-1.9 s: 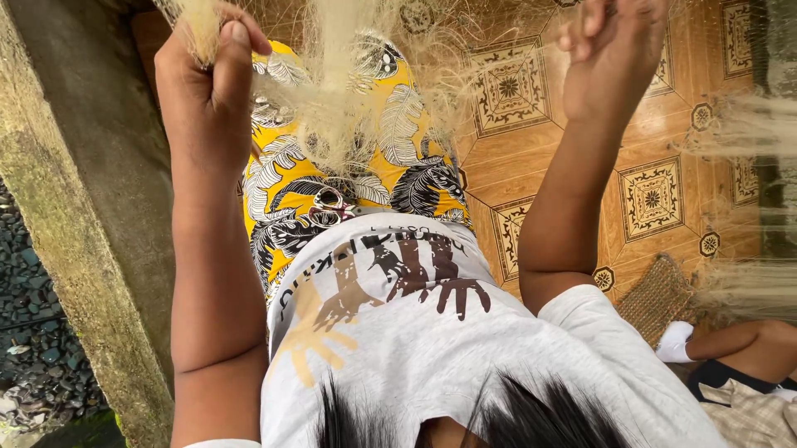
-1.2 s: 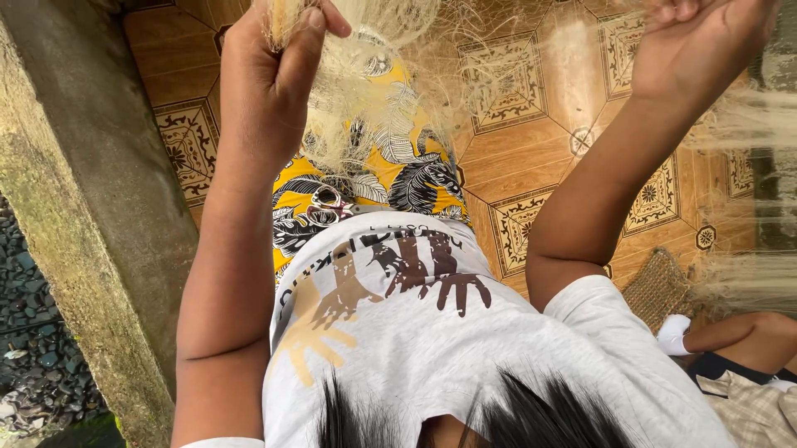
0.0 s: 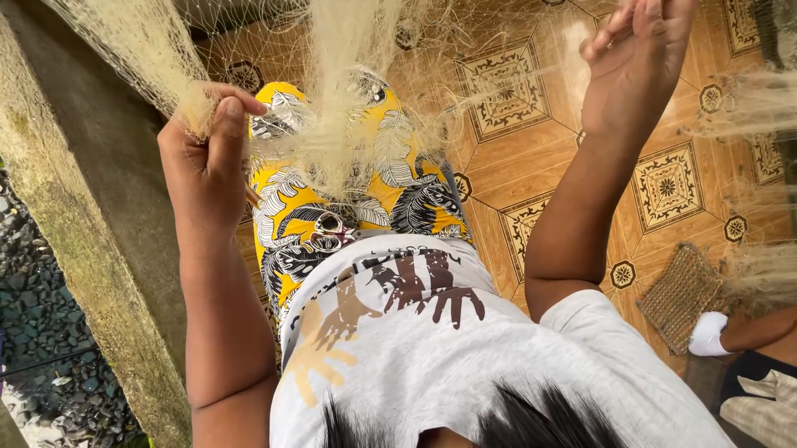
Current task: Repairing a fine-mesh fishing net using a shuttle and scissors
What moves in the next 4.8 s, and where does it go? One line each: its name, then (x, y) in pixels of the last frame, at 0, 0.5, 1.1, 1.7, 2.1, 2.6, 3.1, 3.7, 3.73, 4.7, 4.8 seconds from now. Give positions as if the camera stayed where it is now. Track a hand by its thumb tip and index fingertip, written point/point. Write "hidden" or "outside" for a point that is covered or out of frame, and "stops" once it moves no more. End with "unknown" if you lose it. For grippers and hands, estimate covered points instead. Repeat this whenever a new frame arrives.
pale fine-mesh fishing net: (342, 81) (330, 90) (319, 92) (344, 94) (342, 98) (328, 104) (362, 91) (405, 90) (406, 90) (373, 96) (379, 96)
orange netting shuttle: (250, 195) (260, 182) (237, 151) (316, 180) (293, 200) (300, 201) (310, 158) (323, 119) (316, 121) (280, 145) (283, 148)
left hand: (231, 99)/(259, 117) (238, 86)/(267, 93) (268, 120)/(236, 71) (358, 179)/(342, 147) (275, 164)/(305, 169) (292, 163)/(317, 175) (320, 126)/(350, 130) (352, 101)/(387, 111) (346, 102)/(380, 112) (302, 113)/(338, 122) (305, 117)/(341, 127)
right hand: (646, 5)/outside (584, 77)/(547, 57) (349, 203)/(321, 180) (348, 218)/(319, 195) (385, 225)/(354, 222) (375, 133)/(370, 122) (499, 76)/(489, 75) (661, 45)/(654, 43) (659, 47)/(652, 48) (581, 69)/(578, 78) (577, 69)/(575, 76)

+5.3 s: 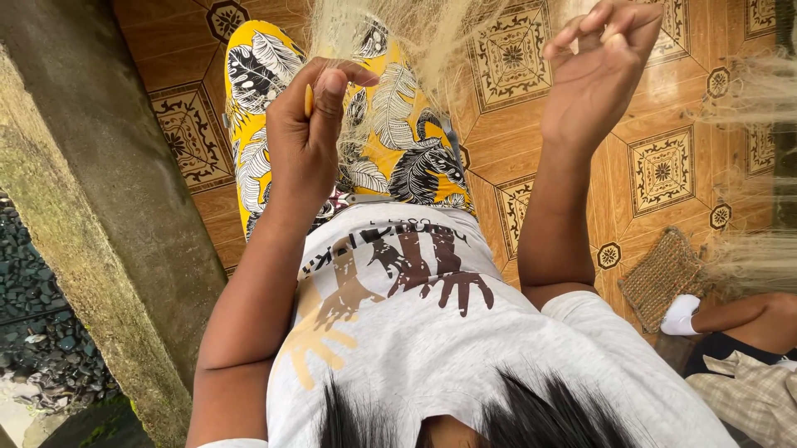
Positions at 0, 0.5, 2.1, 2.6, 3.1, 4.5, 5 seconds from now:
pale fine-mesh fishing net: (398, 37) outside (326, 39) (322, 51) (319, 38) (340, 25) (328, 41)
orange netting shuttle: (310, 106) (227, 132) (101, 105) (99, 103) (109, 103) (143, 63) (53, 99)
left hand: (338, 74)/(372, 84) (231, 95)/(274, 95) (40, 40)/(100, 62) (21, 34)/(81, 43) (41, 37)/(121, 61) outside outside/(52, 21)
right hand: (606, 39)/(609, 34) (440, 114)/(443, 115) unknown

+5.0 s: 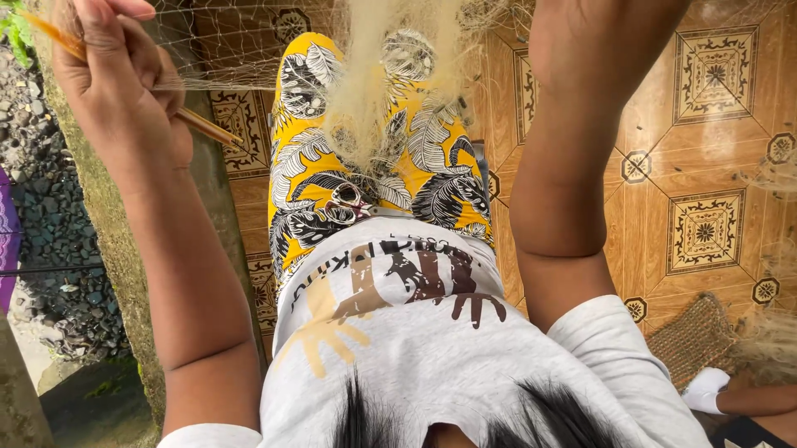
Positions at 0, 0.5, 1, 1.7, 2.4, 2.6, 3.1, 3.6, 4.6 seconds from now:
pale fine-mesh fishing net: (380, 62) (371, 60) (378, 5) (375, 15) (361, 36) (358, 43) (350, 47) (348, 62) (365, 23)
orange netting shuttle: (135, 85) (119, 122) (158, 125) (164, 128) (158, 150) (152, 153) (167, 156) (158, 149) (150, 156)
left hand: (90, 10)/(148, 19) (69, 50)/(131, 66) (123, 57)/(172, 73) (128, 63)/(178, 73) (160, 98)/(189, 98) (152, 99)/(183, 97) (160, 97)/(181, 79) (142, 88)/(156, 61) (133, 95)/(159, 77)

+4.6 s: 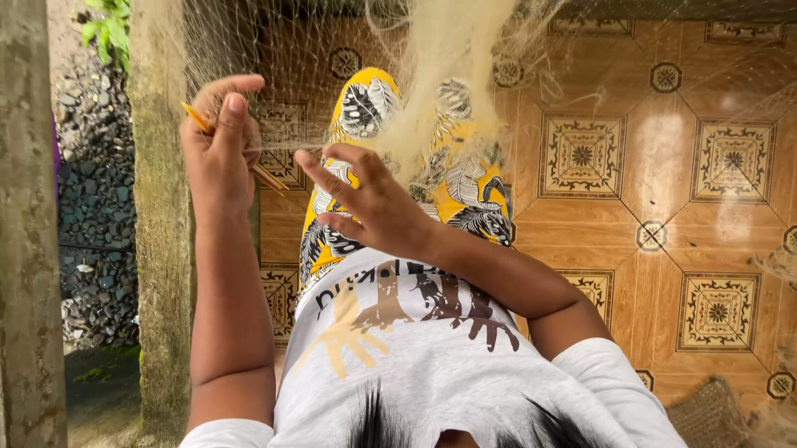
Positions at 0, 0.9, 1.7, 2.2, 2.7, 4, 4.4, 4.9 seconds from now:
pale fine-mesh fishing net: (436, 68) (444, 5) (465, 11) (452, 26) (436, 42) (443, 51) (448, 56) (438, 53)
orange netting shuttle: (234, 149) (238, 183) (274, 139) (280, 160) (249, 154) (261, 175) (268, 170) (248, 164)
left hand: (236, 98)/(257, 87) (260, 160)/(284, 127) (288, 115)/(309, 134) (274, 107)/(298, 140) (231, 100)/(263, 133) (273, 127)/(285, 152) (274, 117)/(286, 146) (240, 111)/(251, 118)
right hand: (316, 215)/(304, 160) (282, 229)/(271, 156) (342, 212)/(326, 177) (390, 179)/(398, 135) (358, 224)/(349, 192) (456, 113)/(461, 115) (499, 102)/(506, 94) (405, 199)/(395, 190)

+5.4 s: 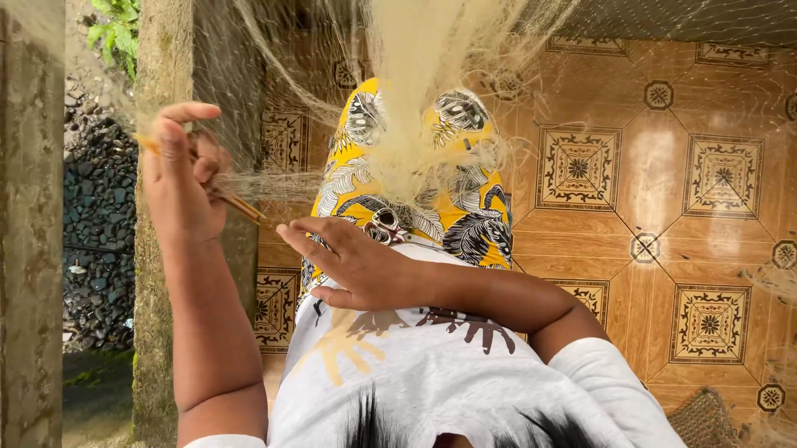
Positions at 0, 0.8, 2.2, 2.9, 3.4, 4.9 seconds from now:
pale fine-mesh fishing net: (411, 81) (403, 83) (407, 78) (444, 58) (471, 70) (378, 111)
orange netting shuttle: (205, 184) (220, 171) (259, 205) (232, 198) (171, 183) hidden
left hand: (165, 125)/(206, 119) (183, 122)/(225, 110) (254, 160)/(265, 199) (227, 154)/(245, 184) (133, 119)/(163, 161) (338, 163)/(338, 136)
right hand: (310, 291)/(284, 234) (337, 239)/(321, 197) (398, 213)/(389, 193) (492, 82)/(496, 72) (566, 110)/(581, 81) (317, 264)/(319, 201)

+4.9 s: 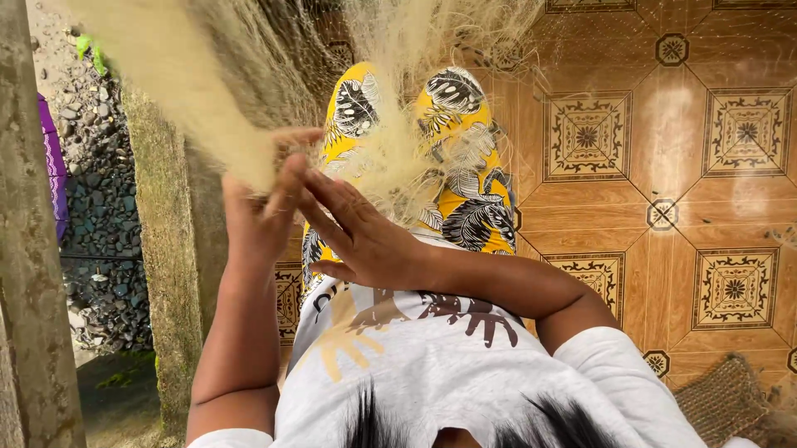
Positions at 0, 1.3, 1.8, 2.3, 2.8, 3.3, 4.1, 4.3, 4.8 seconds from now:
pale fine-mesh fishing net: (349, 100) (366, 126) (379, 119) (350, 142) (328, 145) (324, 130) (319, 64) (312, 66) (352, 110)
orange netting shuttle: hidden (208, 208) (190, 202) (186, 201) (228, 206) (235, 188) (187, 189) (176, 190) (150, 190)
left hand: (309, 160)/(308, 131) (198, 152)/(183, 99) (173, 146)/(151, 82) (123, 71)/(129, 101) (214, 139)/(217, 151) (266, 170)/(263, 138) (314, 238)/(321, 217) (308, 226)/(306, 207) (165, 156)/(166, 165)
right hand: (305, 263)/(297, 200) (485, 83)/(486, 91) (396, 253)/(373, 228) (282, 367)/(221, 323) (274, 297)/(228, 251) (283, 277)/(248, 222) (391, 124)/(394, 122) (418, 116)/(419, 124) (527, 96)/(513, 106)

